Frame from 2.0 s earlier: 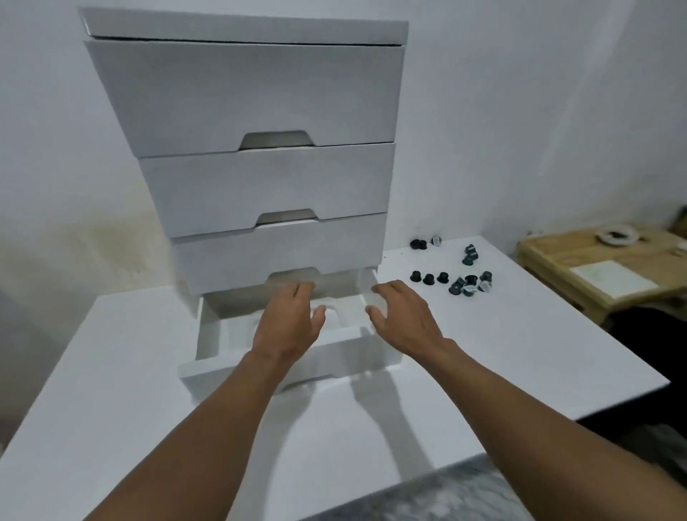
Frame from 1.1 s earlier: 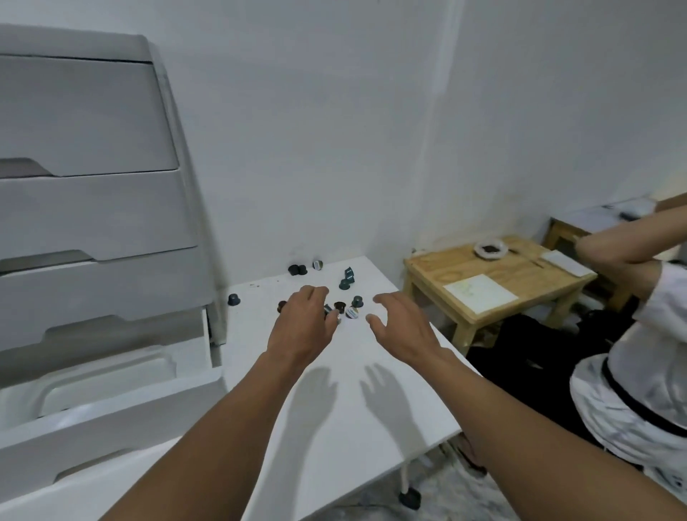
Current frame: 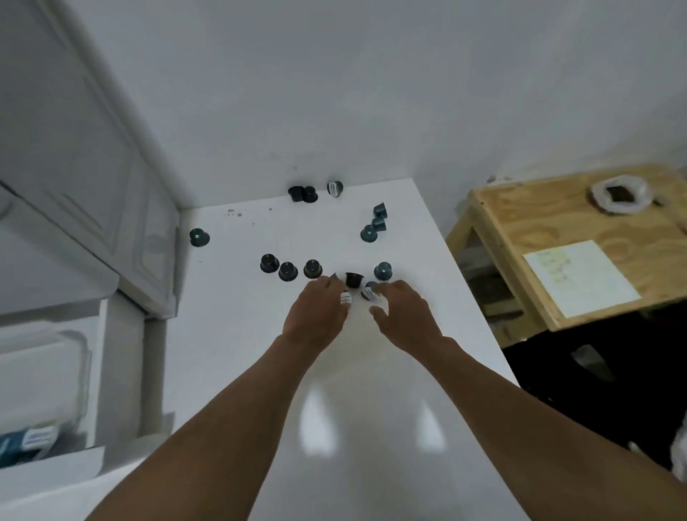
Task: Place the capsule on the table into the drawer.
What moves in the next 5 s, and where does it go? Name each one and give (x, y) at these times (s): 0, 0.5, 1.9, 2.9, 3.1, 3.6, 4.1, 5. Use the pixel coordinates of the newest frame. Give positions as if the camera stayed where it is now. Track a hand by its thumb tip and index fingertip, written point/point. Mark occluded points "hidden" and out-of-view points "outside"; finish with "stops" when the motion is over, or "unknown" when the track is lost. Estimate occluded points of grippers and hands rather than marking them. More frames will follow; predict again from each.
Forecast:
white-lidded coffee capsule: (346, 298) (349, 295) (139, 357) outside outside outside outside outside
white-lidded coffee capsule: (369, 291) (365, 291) (233, 315) outside outside outside outside outside
left hand: (342, 297)/(341, 288) (347, 303)/(344, 295) (170, 366)/(140, 337) outside outside outside outside outside
right hand: (372, 308)/(373, 285) (368, 287)/(365, 289) (229, 339)/(219, 292) outside outside outside outside outside

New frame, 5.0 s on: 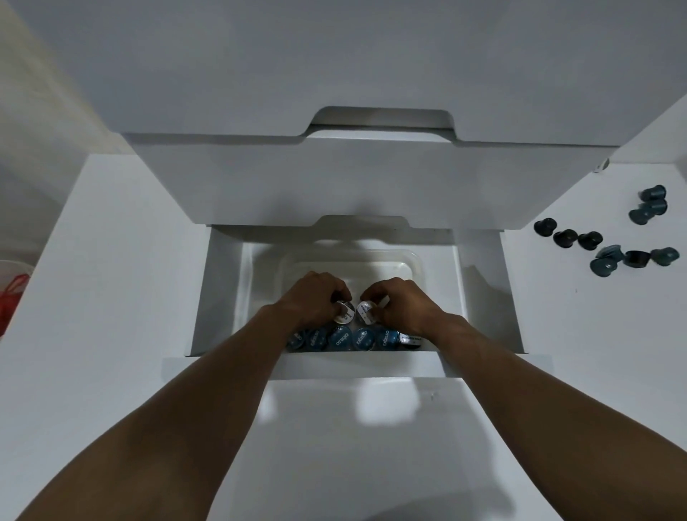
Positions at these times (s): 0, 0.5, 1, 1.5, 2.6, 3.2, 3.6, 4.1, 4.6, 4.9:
black capsule with blue lid: (637, 259) (637, 259) (637, 259) (637, 259) (637, 259) (637, 259) hidden hidden hidden outside
green capsule with white lid: (664, 256) (664, 256) (664, 256) (664, 256) (664, 256) (664, 256) (664, 256) (663, 256) (662, 259) outside
left hand: (345, 307)/(348, 295) (345, 309)/(351, 295) (329, 283)/(323, 266) (338, 329)/(327, 297) outside outside outside (675, 251)/(653, 244) (666, 251)/(668, 254) outside
right hand: (371, 312)/(364, 300) (371, 315)/(363, 300) (385, 283)/(387, 264) (473, 317)/(483, 274) outside outside outside (684, 254)/(676, 236) outside/(680, 254) outside

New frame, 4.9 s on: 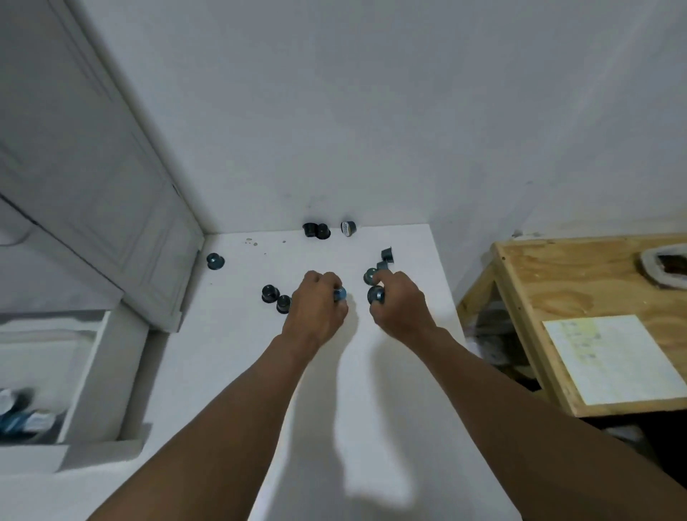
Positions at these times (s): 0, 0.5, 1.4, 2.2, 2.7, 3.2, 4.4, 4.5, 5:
black capsule with blue lid: (339, 293) (215, 327) outside outside outside (11, 385) (27, 398) stops
green capsule with white lid: (376, 294) (293, 316) outside (22, 371) (33, 382) (52, 384) (46, 398) stops
left hand: (340, 299)/(338, 288) (226, 342)/(214, 306) outside outside outside/(0, 373) (2, 394)/(26, 368) (14, 392)/(39, 380) (15, 392)/(41, 378) outside
right hand: (383, 300)/(375, 287) (279, 330)/(286, 311) outside outside/(11, 360) (7, 401)/(22, 375) (26, 397)/(44, 368) (33, 396)/(42, 382) (34, 396)/(43, 381) (11, 360)/(39, 348)

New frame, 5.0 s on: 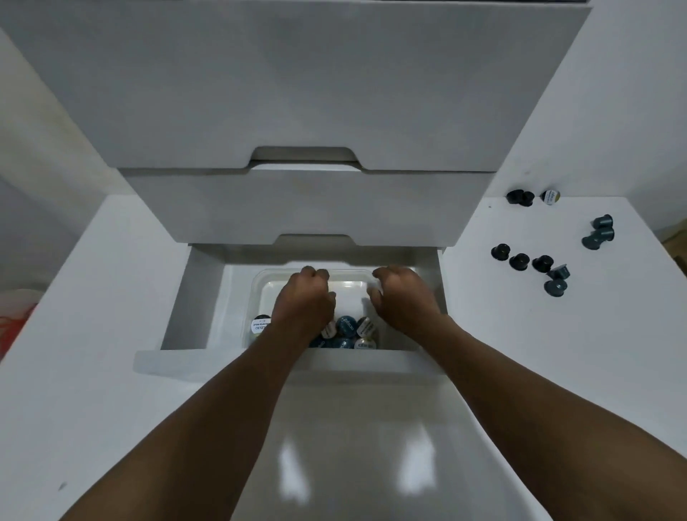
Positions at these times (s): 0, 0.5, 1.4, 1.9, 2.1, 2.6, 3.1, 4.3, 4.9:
black capsule with blue lid: (500, 251) (500, 251) (500, 251) (500, 251) (500, 251) (500, 251) hidden (628, 271) (600, 321)
green capsule with white lid: (555, 287) (555, 287) (555, 287) (555, 287) (555, 287) (555, 287) (551, 285) outside outside
left hand: (330, 288)/(322, 273) (331, 298)/(324, 269) outside/(676, 359) outside (659, 309)/(643, 285) (541, 266)/(533, 254) (506, 258)/(515, 244) (675, 295)/(666, 264) (678, 362)/(651, 335)
right hand: (373, 286)/(377, 279) (412, 303)/(430, 263) outside outside outside (599, 278)/(590, 273) (561, 282)/(558, 277) outside outside

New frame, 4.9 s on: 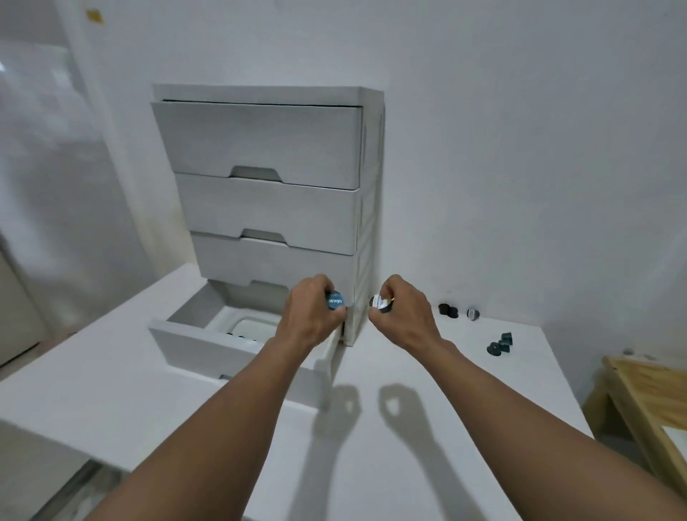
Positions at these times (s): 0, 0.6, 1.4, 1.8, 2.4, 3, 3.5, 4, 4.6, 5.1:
black capsule with blue lid: (335, 301) (226, 306) (231, 295) (226, 306) (238, 320) (238, 323) (233, 327) stops
green capsule with white lid: (380, 303) (268, 310) (271, 309) (255, 313) (258, 321) (255, 328) (247, 330) stops
left hand: (341, 308)/(333, 295) (231, 317)/(230, 299) (233, 302)/(236, 292) (225, 312)/(230, 306) (235, 322)/(244, 316) (235, 325)/(245, 319) (231, 323)/(240, 324) (230, 323)/(237, 322) (230, 314)/(234, 310) (214, 294)/(214, 290)
right hand: (377, 310)/(385, 302) (255, 320)/(267, 298) (264, 315)/(268, 300) (245, 315)/(252, 307) (250, 324)/(260, 314) (248, 327)/(257, 319) (247, 327)/(251, 322) (244, 327)/(249, 323) (249, 316)/(259, 311) (250, 298)/(263, 296)

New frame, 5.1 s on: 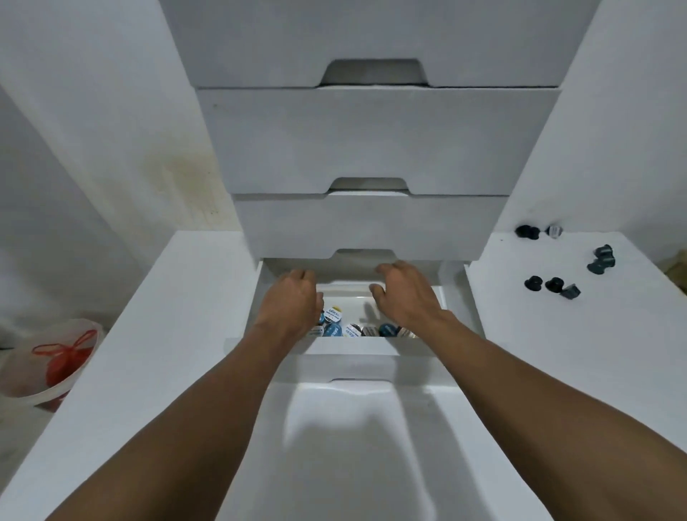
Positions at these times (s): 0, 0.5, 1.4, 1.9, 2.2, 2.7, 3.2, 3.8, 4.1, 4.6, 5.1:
black capsule with blue lid: (534, 284) (534, 284) (534, 284) (534, 284) (534, 284) (534, 284) (547, 279) (566, 273) (601, 258) (639, 299) (524, 373)
teal capsule with blue lid: (570, 291) (570, 291) (570, 291) (570, 291) (570, 291) (570, 291) (569, 289) (604, 276) (643, 259) outside (601, 348)
left hand: (319, 288)/(310, 280) (390, 342)/(373, 320) outside (653, 284)/(631, 274) (603, 263)/(587, 259) (557, 274)/(550, 269) (544, 280)/(540, 277) (566, 270)/(566, 265) (611, 259)/(604, 248) (680, 307)/(656, 288) (564, 389)/(532, 362)
right hand: (374, 283)/(381, 274) (483, 349)/(490, 322) outside outside (648, 279)/(642, 268) (592, 283)/(587, 275) (572, 288)/(569, 285) (615, 278)/(608, 273) (655, 265)/(650, 261) outside (611, 365)/(597, 343)

